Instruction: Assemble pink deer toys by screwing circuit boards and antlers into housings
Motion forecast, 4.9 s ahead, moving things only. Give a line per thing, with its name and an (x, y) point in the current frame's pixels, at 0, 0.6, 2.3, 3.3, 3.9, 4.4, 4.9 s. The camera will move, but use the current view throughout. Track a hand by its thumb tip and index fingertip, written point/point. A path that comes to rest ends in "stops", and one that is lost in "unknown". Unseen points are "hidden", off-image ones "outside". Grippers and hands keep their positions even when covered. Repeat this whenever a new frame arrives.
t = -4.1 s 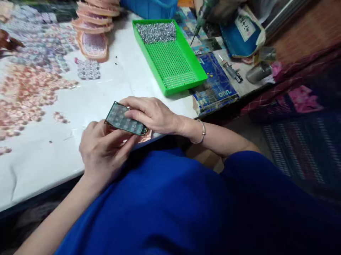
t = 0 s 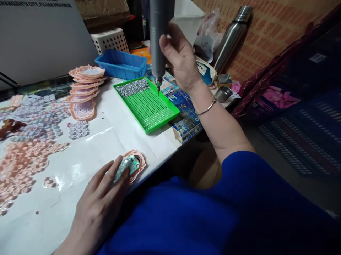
green circuit board: (126, 168) (130, 159) (130, 159) (129, 160) (127, 164) (123, 170) (114, 173)
pink deer front housing: (130, 167) (133, 159) (134, 159) (133, 160) (127, 166) (126, 173) (116, 176)
gray electric screwdriver: (159, 32) (145, 54) (126, 90) (153, 52) hidden hidden (44, 121)
left hand: (121, 184)/(130, 170) (130, 171)/(134, 162) (131, 168)/(135, 162) (126, 172)/(130, 156) (129, 169)/(86, 148) (125, 171)/(117, 173) (124, 172)/(122, 167)
right hand: (155, 42)/(152, 29) (114, 62)/(118, 73) (93, 126)/(91, 118) (125, 69)/(133, 76) unknown

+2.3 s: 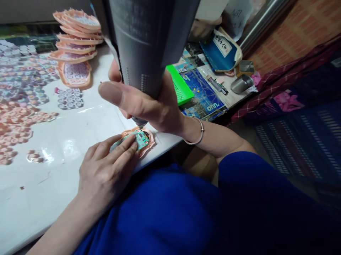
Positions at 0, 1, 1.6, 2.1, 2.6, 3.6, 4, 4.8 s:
green circuit board: (133, 142) (132, 143) (129, 147) (124, 153) (113, 155) (87, 161) stops
pink deer front housing: (137, 142) (136, 143) (129, 149) (126, 157) (115, 159) (88, 164) stops
gray electric screwdriver: (143, 43) outside hidden hidden hidden hidden hidden hidden
left hand: (134, 151)/(139, 146) (127, 155)/(135, 138) (132, 152)/(80, 121) (127, 154)/(117, 155) (125, 155)/(123, 149) outside outside outside
right hand: (92, 88)/(88, 78) outside/(149, 30) unknown

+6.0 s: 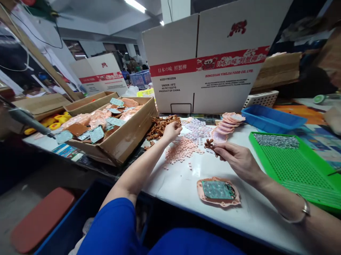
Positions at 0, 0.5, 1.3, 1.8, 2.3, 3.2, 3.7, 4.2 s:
green circuit board: (218, 191) (218, 191) (218, 191) (218, 191) (218, 191) (223, 193) stops
pink deer front housing: (218, 193) (218, 193) (218, 193) (218, 193) (218, 193) (226, 195) stops
brown antler piece: (212, 146) (221, 158) (222, 173) (221, 171) (229, 169) (237, 188) (234, 188) (240, 197)
brown antler piece: (178, 125) (185, 135) stops
left hand: (185, 123)/(182, 122) (219, 160)/(218, 165) (225, 174)/(217, 173) (227, 181)/(219, 168) (228, 180)/(222, 178) (223, 200)/(232, 189) (224, 199)/(232, 188) (222, 199)/(229, 187)
right hand: (213, 146)/(211, 151) (222, 166)/(219, 164) (224, 176)/(221, 178) (228, 180)/(225, 180) (249, 185)/(234, 170) (235, 193)/(238, 198) (233, 192)/(238, 199) (232, 181)/(230, 175)

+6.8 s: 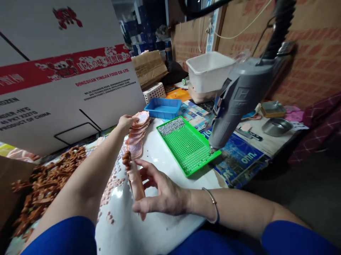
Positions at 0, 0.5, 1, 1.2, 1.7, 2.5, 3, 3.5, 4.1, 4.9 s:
pink deer front housing: (135, 186) (137, 179) (144, 154) (137, 148) (130, 162) (114, 195) (142, 241) (147, 234) (145, 234) (168, 243)
brown antler piece: (127, 160) (129, 152) (137, 132) (128, 131) (114, 145) (81, 177) (111, 225) (120, 214) (120, 232) (141, 227)
pink deer back cover: (139, 186) (140, 178) (147, 153) (139, 145) (131, 158) (114, 188) (141, 232) (147, 226) (144, 227) (167, 236)
right hand: (127, 218)/(131, 162) (131, 205)/(133, 153) (136, 165)/(139, 140) (130, 159)/(135, 140) (128, 143)/(141, 146) (107, 203)/(102, 167) outside/(129, 210) (155, 254)/(138, 204) (159, 234)/(137, 218) (153, 244)/(158, 227)

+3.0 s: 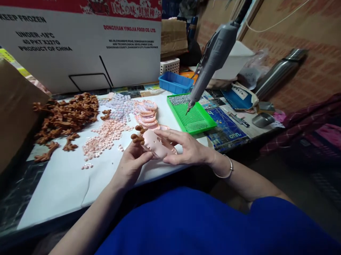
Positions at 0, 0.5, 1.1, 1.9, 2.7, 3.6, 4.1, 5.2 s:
pink deer front housing: (157, 149) (160, 149) (158, 149) (173, 156) (169, 151) (164, 145) (174, 152) (185, 150)
gray electric screwdriver: (214, 60) (214, 60) (214, 60) (214, 60) (214, 60) (214, 60) (230, 63) (208, 78)
brown antler piece: (138, 135) (143, 133) (141, 144) (157, 144) (161, 149) (149, 134) (176, 129) (181, 130)
pink deer back cover: (158, 145) (160, 145) (158, 146) (173, 153) (169, 148) (164, 142) (174, 151) (185, 150)
left hand: (155, 151)/(152, 139) (159, 152)/(155, 139) (160, 159)/(155, 138) (164, 153)/(160, 147) (167, 156)/(161, 147) (172, 150)/(163, 144) (178, 151)/(172, 146) (191, 139)/(181, 138)
right hand: (162, 161)/(149, 132) (164, 159)/(154, 133) (165, 155)/(153, 140) (167, 149)/(169, 146) (175, 149)/(168, 143) (171, 150)/(166, 141) (218, 83)/(216, 70) (183, 92)/(186, 90)

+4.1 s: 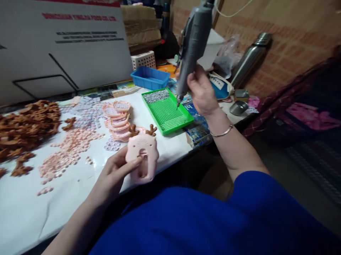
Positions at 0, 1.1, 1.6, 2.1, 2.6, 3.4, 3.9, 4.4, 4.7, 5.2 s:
pink deer front housing: (142, 157) (159, 151) (158, 150) (157, 150) (158, 151) (157, 151) (157, 151) (157, 153) (159, 153) (162, 172)
gray electric screwdriver: (193, 50) (177, 69) (191, 73) (178, 76) (180, 70) (182, 72) (182, 65) (156, 72) (158, 72) (185, 67)
brown antler piece: (143, 131) (153, 130) (152, 129) (151, 129) (153, 129) (153, 129) (150, 130) (155, 137) (158, 141) (163, 147)
pink deer back cover: (142, 157) (159, 151) (158, 150) (157, 150) (158, 151) (157, 151) (157, 150) (157, 152) (159, 153) (162, 171)
left hand: (143, 156)/(142, 150) (163, 138)/(156, 138) (163, 136)/(155, 134) (162, 137)/(156, 135) (164, 137)/(156, 135) (162, 137)/(156, 136) (163, 140)/(157, 134) (162, 140)/(158, 135) (163, 140)/(159, 138) (170, 173)/(167, 165)
right hand: (184, 74)/(182, 59) (150, 88)/(156, 84) (157, 92)/(157, 81) (145, 97)/(147, 90) (152, 102)/(153, 89) (161, 85)/(165, 85) (144, 84)/(145, 76) (122, 108)/(131, 105) (124, 124)/(135, 117) (161, 85)/(165, 82)

